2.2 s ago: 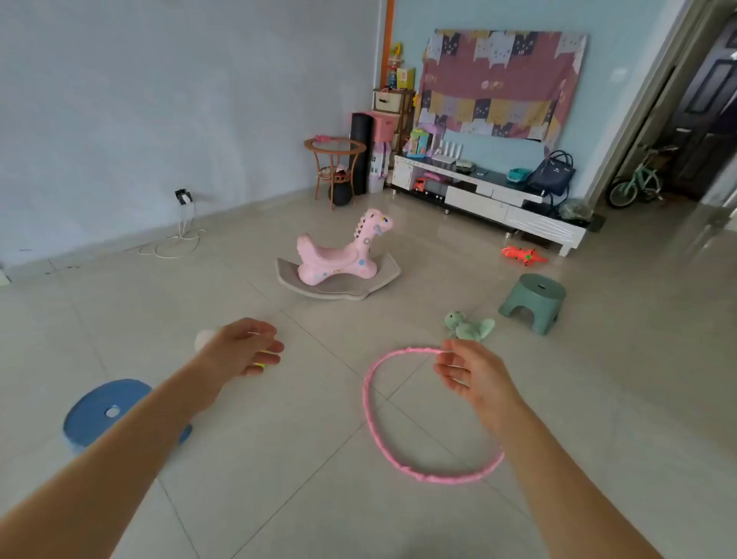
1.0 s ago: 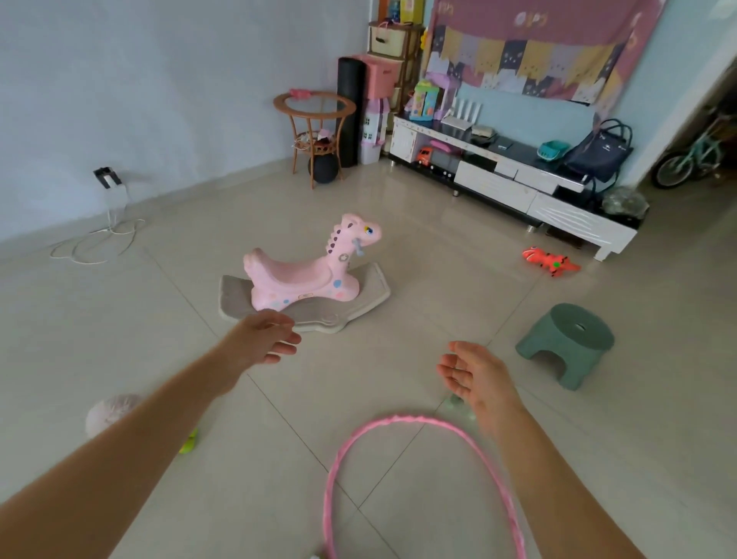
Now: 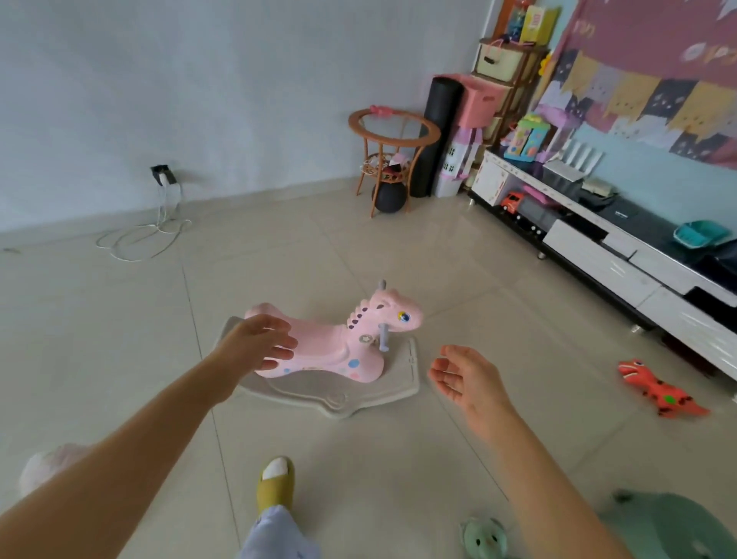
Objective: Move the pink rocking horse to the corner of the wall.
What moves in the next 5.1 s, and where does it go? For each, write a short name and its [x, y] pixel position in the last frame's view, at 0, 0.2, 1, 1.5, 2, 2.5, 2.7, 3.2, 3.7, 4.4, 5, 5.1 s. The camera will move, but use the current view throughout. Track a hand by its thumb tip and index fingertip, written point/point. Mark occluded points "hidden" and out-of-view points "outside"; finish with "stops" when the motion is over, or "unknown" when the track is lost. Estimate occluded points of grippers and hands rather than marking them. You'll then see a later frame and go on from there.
pink rocking horse: [322, 349] [322, 349] [322, 349] [322, 349] [325, 349] [327, 351] [328, 350] [326, 338] [324, 296] [302, 259] [306, 236] [312, 229]
left hand: [282, 336]/[291, 330] [280, 289]/[287, 286] [276, 247]/[279, 247] [283, 279]/[283, 280] [271, 324]/[264, 307] [274, 321]/[258, 311] [275, 320]/[260, 309] [275, 299]/[259, 288] [263, 252]/[245, 238] [227, 206]/[210, 198] [248, 182]/[229, 178] [257, 178]/[238, 174]
right hand: [442, 353]/[440, 354] [410, 303]/[408, 302] [356, 259]/[355, 258] [343, 293]/[343, 295] [353, 327]/[350, 326] [358, 329]/[351, 321] [359, 329]/[352, 325] [365, 311]/[357, 312] [361, 264]/[357, 267] [336, 215]/[333, 217] [342, 193]/[337, 196] [346, 186]/[341, 190]

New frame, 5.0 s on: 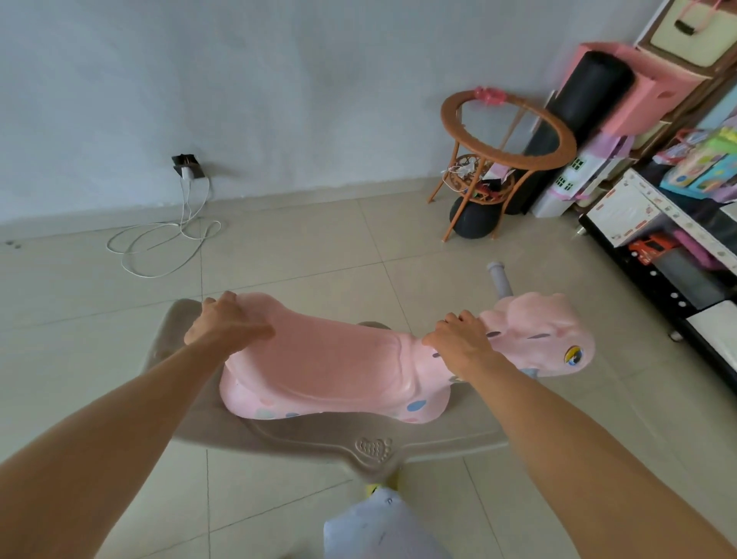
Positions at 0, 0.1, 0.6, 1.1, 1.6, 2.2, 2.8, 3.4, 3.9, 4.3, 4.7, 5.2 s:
pink rocking horse: [365, 368] [380, 346] [419, 255] [403, 190] [392, 143] [369, 136] [362, 165] [369, 173] [378, 173] [378, 172] [376, 169] [393, 152]
left hand: [272, 332]/[242, 305] [291, 315]/[259, 291] [347, 238]/[310, 224] [346, 174]/[318, 167] [345, 130]/[318, 124] [326, 126]/[303, 118] [326, 160]/[307, 155] [336, 168]/[320, 165] [344, 169]/[328, 165] [343, 168]/[324, 161] [341, 166]/[325, 161] [349, 144]/[332, 141]
right hand: [444, 343]/[432, 339] [453, 322]/[440, 320] [470, 234]/[459, 235] [444, 176]/[436, 182] [424, 137]/[420, 143] [398, 134]/[393, 138] [389, 160]/[383, 165] [396, 164]/[390, 169] [406, 164]/[398, 165] [401, 161]/[396, 163] [401, 159]/[393, 158] [410, 141]/[403, 138]

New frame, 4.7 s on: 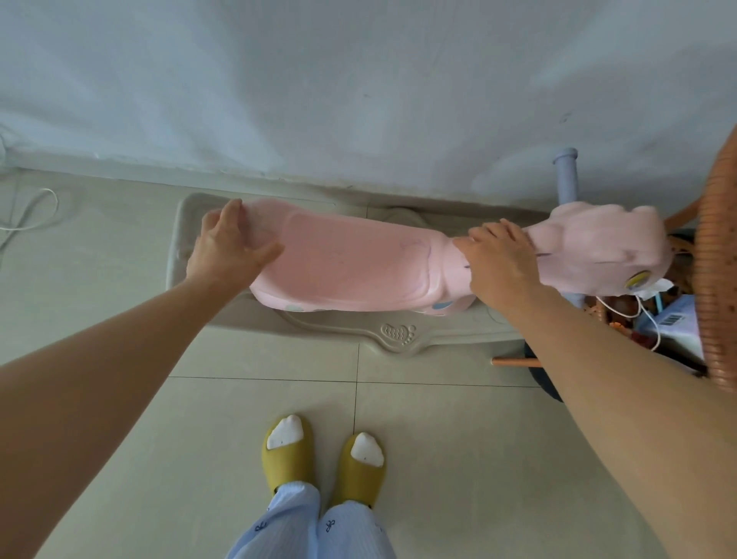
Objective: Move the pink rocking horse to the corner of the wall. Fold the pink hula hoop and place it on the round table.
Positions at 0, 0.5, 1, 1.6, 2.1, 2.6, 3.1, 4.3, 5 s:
pink rocking horse: [389, 266] [442, 315] [442, 315] [442, 315] [442, 315] [442, 315] hidden hidden hidden
left hand: [279, 244]/[239, 200] [253, 283]/[200, 227] unknown
right hand: [475, 262]/[455, 239] [523, 336]/[506, 293] outside unknown

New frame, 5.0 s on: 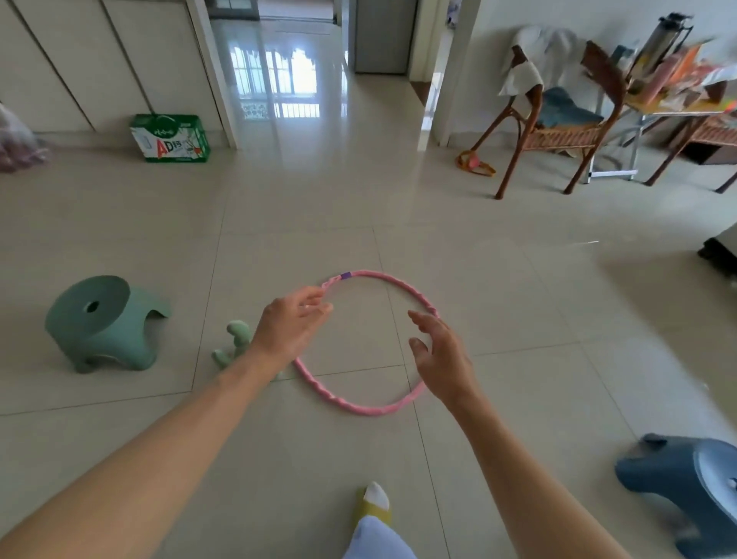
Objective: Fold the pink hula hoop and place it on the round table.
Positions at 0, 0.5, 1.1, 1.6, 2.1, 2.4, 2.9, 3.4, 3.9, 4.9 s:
pink hula hoop: [366, 342] [366, 342] [366, 342] [366, 342] [368, 359] [368, 352] [378, 327] [404, 310] [422, 306] [362, 221]
left hand: [328, 303]/[323, 289] [353, 297]/[348, 291] [344, 352]/[342, 349] [336, 381]/[334, 378] [338, 390]/[336, 387] [343, 385]/[341, 382] [361, 337]/[359, 327] [385, 280]/[383, 251] [416, 216]/[421, 188] [391, 112]/[375, 132]
right hand: [411, 340]/[408, 311] [403, 330]/[399, 311] [374, 378]/[374, 366] [365, 404]/[367, 393] [374, 417]/[371, 410] [373, 413]/[374, 409] [388, 361]/[389, 364] [419, 276]/[421, 274] [450, 137]/[470, 129] [408, 189]/[415, 175]

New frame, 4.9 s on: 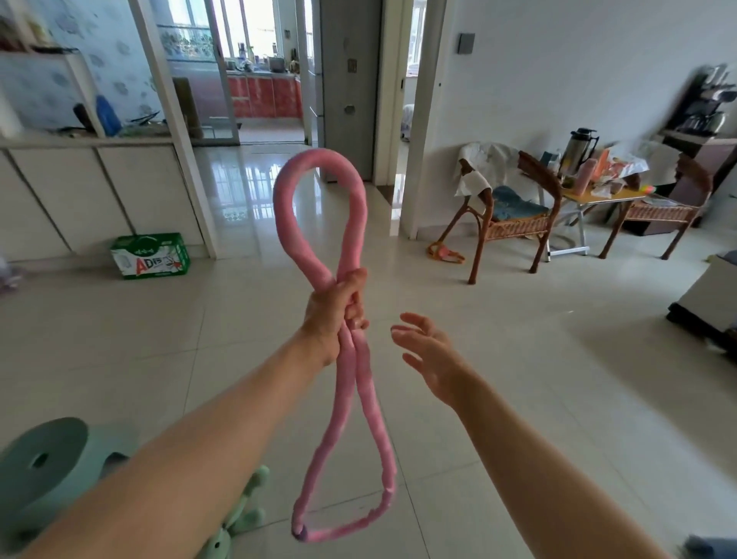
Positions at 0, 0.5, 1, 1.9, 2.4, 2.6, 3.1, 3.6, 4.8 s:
pink hula hoop: [346, 346] [327, 347] [323, 342] [316, 407] [314, 393] [290, 417] [279, 376] [323, 369] [307, 339]
left hand: [366, 273]/[352, 296] [273, 222]/[279, 256] [255, 262]/[259, 279] [332, 348]/[315, 336] [322, 327]/[319, 319] [313, 324]/[308, 316] [248, 323]/[244, 319] [317, 325]/[327, 319] [258, 238]/[269, 251]
right hand: [390, 337]/[395, 318] [399, 413]/[401, 409] [425, 382]/[418, 365] [326, 308]/[328, 294] [379, 314]/[367, 312] [383, 365]/[373, 350] [368, 327]/[366, 334] [359, 245]/[346, 265] [397, 415]/[404, 404]

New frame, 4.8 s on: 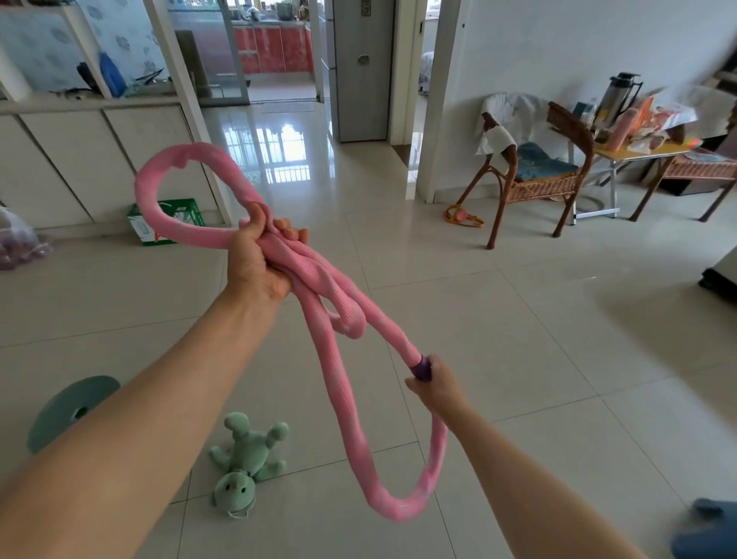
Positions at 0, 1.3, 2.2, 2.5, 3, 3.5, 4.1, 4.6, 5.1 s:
pink hula hoop: [320, 305] [306, 340] [321, 353] [349, 335] [343, 341] [288, 437] outside hidden hidden
left hand: [262, 200]/[274, 213] [300, 282]/[281, 294] [349, 310]/[343, 294] [344, 258]/[342, 259] [276, 278]/[296, 290] [185, 442]/[187, 444] outside unknown
right hand: [410, 381]/[417, 370] [352, 280]/[338, 275] [341, 315]/[372, 249] [385, 354]/[400, 351] [405, 338]/[387, 325] [347, 364]/[343, 360] outside unknown

